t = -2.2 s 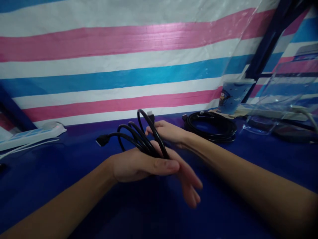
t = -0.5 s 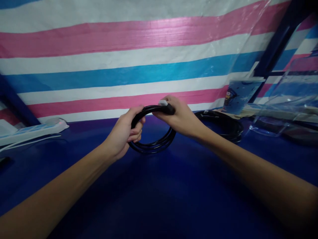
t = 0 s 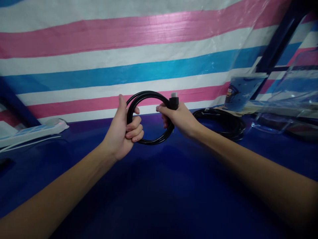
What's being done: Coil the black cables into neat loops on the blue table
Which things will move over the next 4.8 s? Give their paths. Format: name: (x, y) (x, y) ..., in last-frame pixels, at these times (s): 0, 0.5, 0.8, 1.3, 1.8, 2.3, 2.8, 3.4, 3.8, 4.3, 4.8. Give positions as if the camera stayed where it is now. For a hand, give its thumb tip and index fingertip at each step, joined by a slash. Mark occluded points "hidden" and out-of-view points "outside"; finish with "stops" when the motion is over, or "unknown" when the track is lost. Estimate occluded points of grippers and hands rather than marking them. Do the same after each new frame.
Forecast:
black HDMI cable: (151, 118) (152, 122) (150, 130) (151, 127) (155, 127) (157, 129) (153, 126) (156, 128) (159, 126) (162, 131) (162, 126)
left hand: (123, 92)/(138, 113) (142, 105)/(139, 125) (143, 106)/(138, 122) (152, 131)/(134, 139) (159, 127)/(135, 141) (158, 124)/(141, 138) (154, 121)/(134, 134) (161, 133)/(136, 142) (167, 140)/(138, 150) (158, 107)/(150, 137) (147, 101)/(136, 128)
right hand: (155, 106)/(159, 110) (156, 108)/(156, 113) (151, 119)/(151, 119) (156, 123)/(152, 114) (157, 112)/(157, 115) (158, 116)/(158, 117) (155, 115)/(158, 120) (156, 111)/(162, 121) (158, 109)/(171, 120) (169, 119)/(166, 120) (162, 109)/(161, 93)

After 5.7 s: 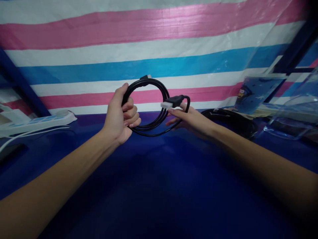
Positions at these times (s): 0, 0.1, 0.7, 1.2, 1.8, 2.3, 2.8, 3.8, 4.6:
black HDMI cable: (148, 107) (151, 109) (163, 125) (166, 132) (172, 131) (166, 130) (166, 125) (166, 131) (227, 103)
left hand: (128, 85)/(122, 109) (130, 86)/(124, 111) (155, 100)/(144, 125) (171, 120)/(166, 126) (160, 119)/(162, 115) (159, 115)/(155, 103) (163, 121)/(164, 118) (164, 136)/(165, 137) (207, 107)/(208, 105)
right hand: (167, 109)/(166, 105) (167, 105)/(165, 104) (170, 109)/(170, 85) (168, 111)/(166, 109) (170, 114)/(166, 110) (163, 114)/(160, 103) (174, 113)/(173, 105) (166, 119)/(172, 128) (228, 107)/(231, 106)

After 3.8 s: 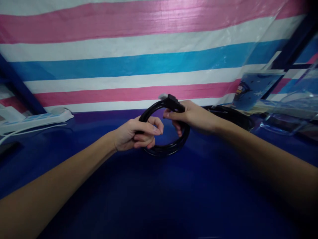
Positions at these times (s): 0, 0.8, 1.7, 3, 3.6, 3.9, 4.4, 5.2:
black HDMI cable: (164, 127) (225, 99) (227, 115) (221, 114) (221, 114) (220, 113) (219, 112) (166, 99)
black HDMI cable: (230, 117) (230, 117) (230, 117) (230, 117) (230, 117) (226, 117) (221, 117) (154, 102)
bundle of black cables: (232, 121) (232, 121) (232, 121) (232, 121) (232, 121) (232, 121) (220, 122) (121, 103)
left hand: (161, 132)/(162, 133) (206, 103)/(206, 102) (216, 108)/(215, 101) (165, 155)/(164, 136) (164, 152)/(164, 137) (151, 141)/(155, 135) (154, 135)/(154, 134) (141, 98)/(146, 102)
right hand: (164, 115)/(170, 124) (226, 103)/(229, 103) (222, 110)/(218, 107) (160, 149)/(148, 135) (157, 151)/(147, 137) (186, 120)/(192, 121) (195, 126)/(201, 128) (161, 93)/(166, 105)

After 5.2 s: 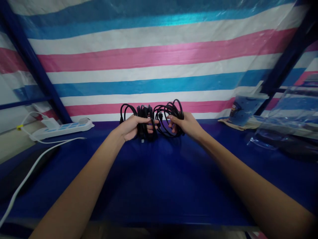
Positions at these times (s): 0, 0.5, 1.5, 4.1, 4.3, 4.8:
black HDMI cable: (171, 118) (213, 104) (188, 116) (225, 104) (228, 103) (243, 94)
black HDMI cable: (163, 121) (183, 125) (172, 128) (202, 110) (205, 109) (218, 108)
bundle of black cables: (141, 122) (142, 121) (148, 128) (121, 123) (113, 126) (115, 130)
left hand: (154, 119)/(157, 121) (139, 108)/(138, 112) (155, 117)/(154, 113) (131, 117)/(124, 110) (128, 124)/(122, 118) (132, 127)/(124, 129)
right hand: (168, 116)/(171, 123) (211, 90)/(203, 101) (181, 112)/(179, 108) (214, 94)/(225, 87) unknown

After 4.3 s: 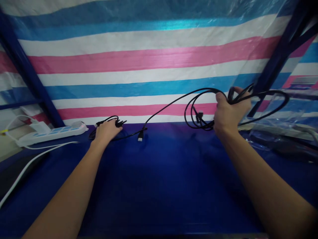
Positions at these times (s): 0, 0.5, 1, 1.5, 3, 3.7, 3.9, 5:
black HDMI cable: (222, 105) (235, 97) (157, 128) (161, 127) (180, 119) (173, 126) (161, 123) (151, 115)
black HDMI cable: (200, 111) (213, 110) (154, 136) (149, 136) (135, 140) (138, 141) (132, 140) (132, 140)
left hand: (123, 127)/(118, 121) (127, 130)/(119, 132) (149, 121)/(148, 118) (142, 119)/(145, 123) (134, 120)/(142, 122) (148, 127)/(145, 133) (150, 114)/(156, 122) (130, 102)/(135, 124)

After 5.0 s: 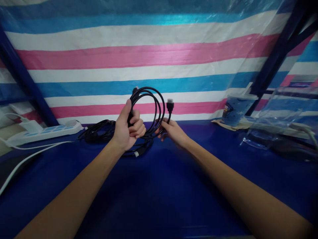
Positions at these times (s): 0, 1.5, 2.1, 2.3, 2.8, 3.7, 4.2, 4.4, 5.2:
black HDMI cable: (148, 113) (165, 139) (164, 136) (162, 132) (162, 134) (167, 141) (170, 139) (171, 142) (175, 136)
left hand: (125, 99)/(130, 122) (167, 131)/(163, 145) (171, 136)/(171, 142) (169, 134)/(169, 142) (157, 118)/(154, 138) (167, 134)/(146, 150) (166, 128)/(161, 130) (170, 137)/(167, 123) (170, 131)/(169, 134)
right hand: (159, 121)/(156, 123) (168, 126)/(158, 111) (169, 118)/(165, 100) (168, 125)/(166, 107) (172, 130)/(183, 134) (174, 125)/(160, 109) (173, 124)/(173, 125) (174, 125)/(170, 125) (177, 124)/(180, 126)

